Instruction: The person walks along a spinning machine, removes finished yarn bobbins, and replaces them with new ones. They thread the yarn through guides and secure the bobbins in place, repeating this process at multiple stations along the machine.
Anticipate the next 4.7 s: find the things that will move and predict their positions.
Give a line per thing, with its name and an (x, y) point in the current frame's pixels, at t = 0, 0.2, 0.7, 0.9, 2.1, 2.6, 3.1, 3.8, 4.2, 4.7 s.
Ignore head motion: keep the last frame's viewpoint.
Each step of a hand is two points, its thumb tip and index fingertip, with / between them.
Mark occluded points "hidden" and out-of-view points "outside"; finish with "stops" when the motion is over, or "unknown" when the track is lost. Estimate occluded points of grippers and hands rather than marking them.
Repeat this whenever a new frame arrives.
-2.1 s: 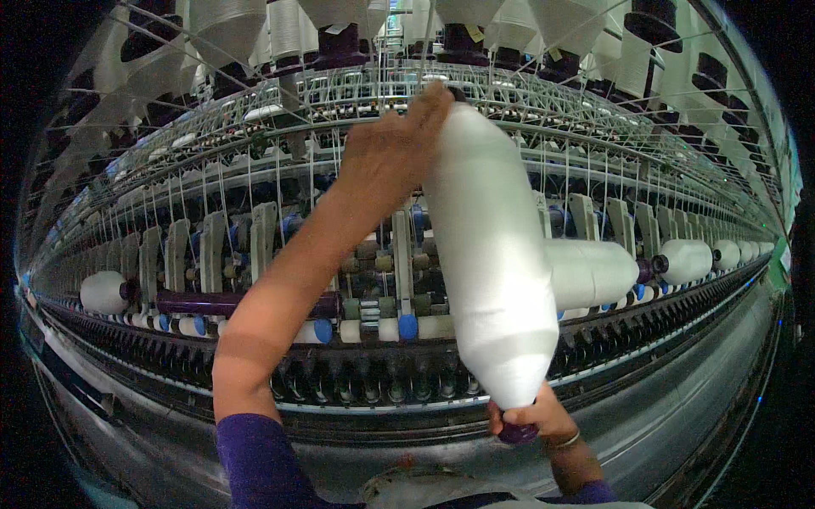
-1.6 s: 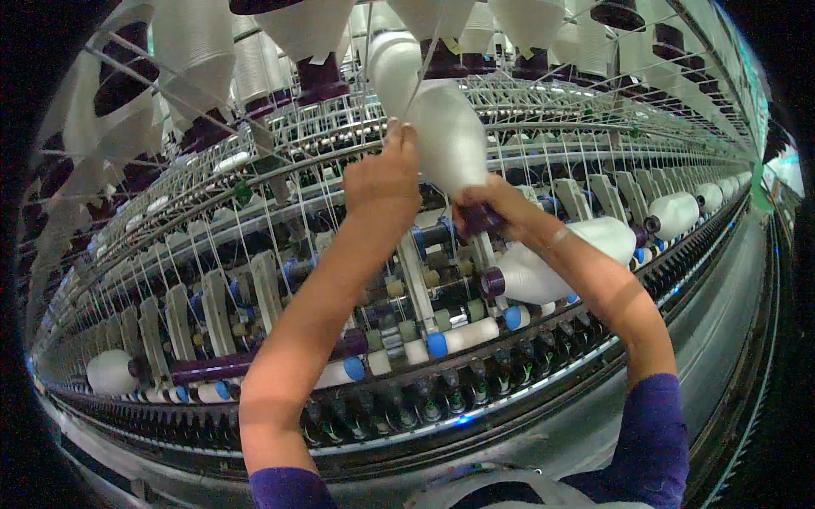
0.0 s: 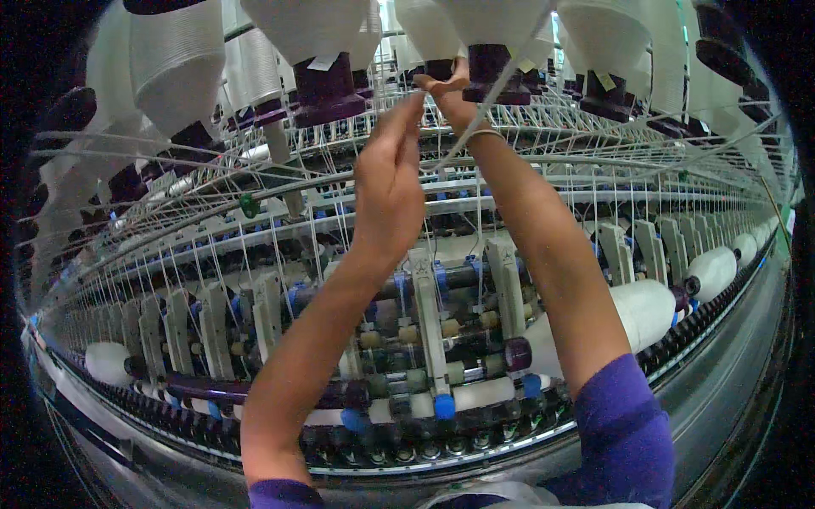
left hand: (412, 147)/(414, 110) (432, 23)/(417, 10) outside (415, 17)/(407, 11) (416, 258)/(421, 256) (447, 280)/(453, 258) (445, 281)/(443, 278) (385, 258)/(388, 250) (392, 274)/(395, 268) (438, 276)/(438, 276)
right hand: (412, 82)/(442, 62) (426, 76)/(436, 59) (428, 72)/(425, 69) (450, 82)/(430, 81) (442, 227)/(435, 160) (471, 274)/(464, 264) (464, 279)/(461, 263) (440, 257)/(421, 236) (448, 315)/(443, 317) (499, 296)/(509, 298)

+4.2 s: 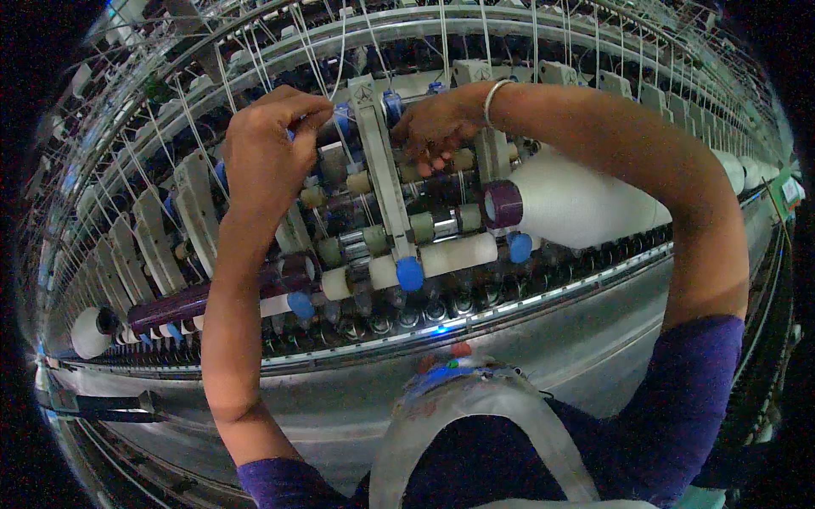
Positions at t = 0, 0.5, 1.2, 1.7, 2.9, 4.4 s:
left hand: (321, 111)/(324, 102) (393, 112)/(393, 111) (382, 114)/(372, 108) (384, 124)/(376, 110) (389, 121)/(387, 106) (404, 119)/(389, 108)
right hand: (410, 158)/(404, 162) (474, 131)/(488, 134) (512, 123)/(518, 138) (501, 111)/(506, 126) (502, 281)/(489, 269) (443, 222)/(419, 201)

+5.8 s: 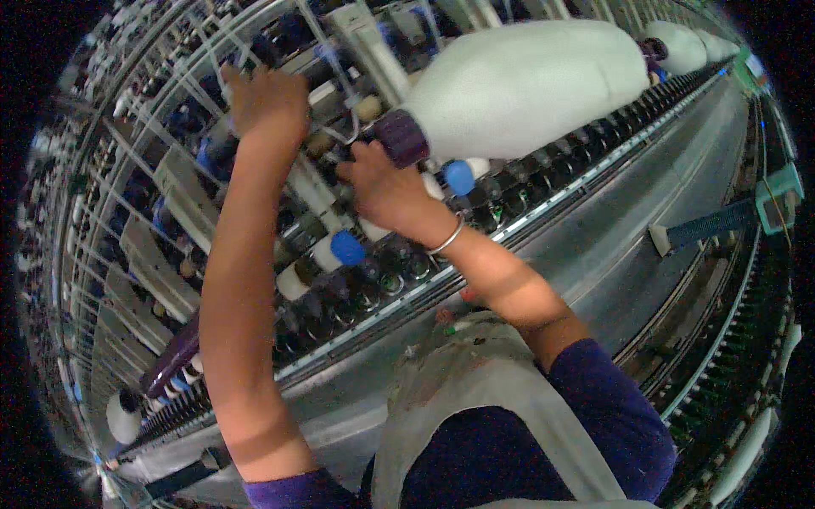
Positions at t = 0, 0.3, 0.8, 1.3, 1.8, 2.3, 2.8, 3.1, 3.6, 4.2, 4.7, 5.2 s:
left hand: (285, 95)/(286, 94) (280, 94)/(280, 96) (277, 96)/(276, 94) (272, 114)/(278, 103) (215, 201)/(220, 164) (318, 195)/(328, 181) (351, 170)/(348, 175) (355, 177)/(368, 160) (387, 178)/(398, 108) (623, 78)/(622, 38) (709, 104)/(710, 99) outside
right hand: (362, 185)/(349, 174) (356, 189)/(345, 176) (350, 193)/(349, 188) (367, 208)/(348, 186) (375, 205)/(351, 186) (413, 242)/(387, 215) (455, 295)/(451, 283) (462, 301)/(447, 288) (592, 204)/(581, 192) (627, 232)/(622, 219) (675, 210)/(670, 198) (702, 156)/(698, 145)

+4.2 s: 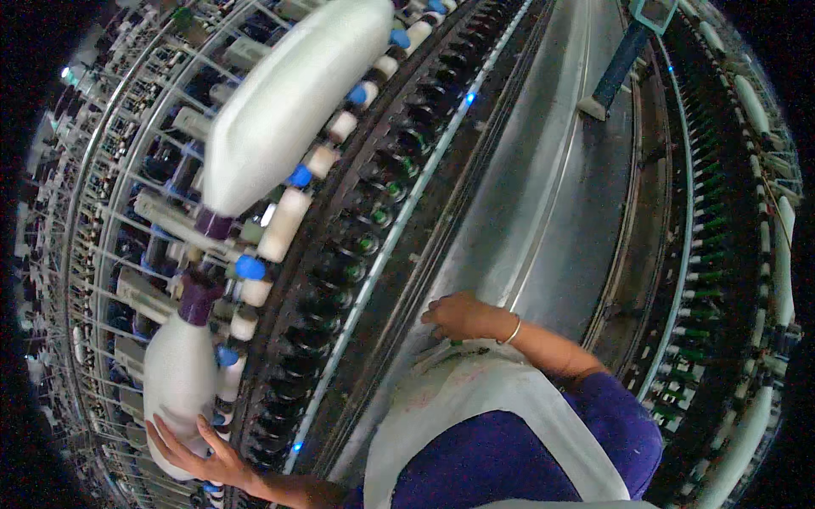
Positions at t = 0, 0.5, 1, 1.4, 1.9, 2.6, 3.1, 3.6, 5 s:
left hand: (190, 415)/(156, 411) (461, 77)/(462, 62) outside outside/(330, 4) outside (478, 39)/(475, 33) outside outside (511, 35)/(479, 30)
right hand: (440, 333)/(429, 321) (504, 257)/(493, 243) (534, 124)/(522, 113) (513, 98)/(502, 93) (460, 29)/(443, 17) (534, 115)/(519, 113) outside unknown

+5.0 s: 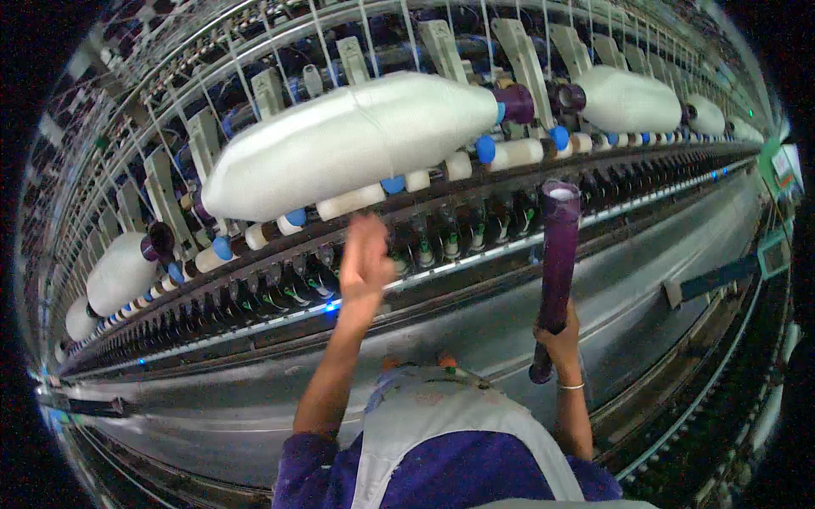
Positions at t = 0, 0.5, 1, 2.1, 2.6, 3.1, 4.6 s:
empty purple bobbin tube: (556, 274) (531, 165) (317, 182) (248, 155) stops
full white yarn bobbin: (350, 143) (337, 267) (219, 306) (193, 6) hidden hidden hidden
left hand: (383, 277)/(366, 237) (289, 334)/(291, 265) (198, 373)/(195, 307) (158, 87)/(160, 72) (166, 268)/(166, 231) (110, 66)/(101, 42) (182, 70)/(178, 66)
right hand: (540, 328)/(552, 300) (547, 233)/(562, 202) (374, 225)/(347, 152) (202, 78)/(208, 61) outside (169, 2)/outside (180, 2)/outside

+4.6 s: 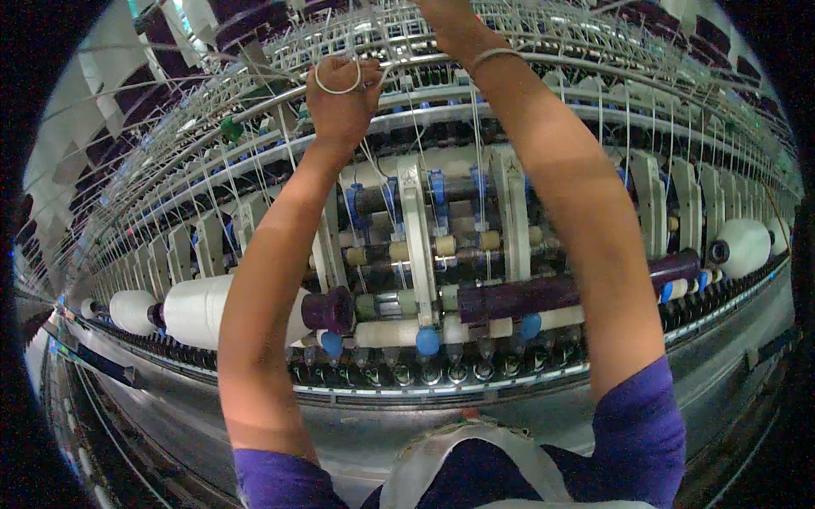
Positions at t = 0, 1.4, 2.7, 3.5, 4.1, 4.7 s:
left hand: (383, 87)/(378, 80) (437, 208)/(440, 203) (442, 194)/(444, 190) (431, 209)/(442, 202) (344, 349)/(343, 321) (422, 286)/(430, 279)
right hand: outside (452, 229)/(463, 219) (495, 229)/(495, 221) (414, 137)/(424, 131) (473, 232)/(436, 223) (542, 257)/(526, 231)

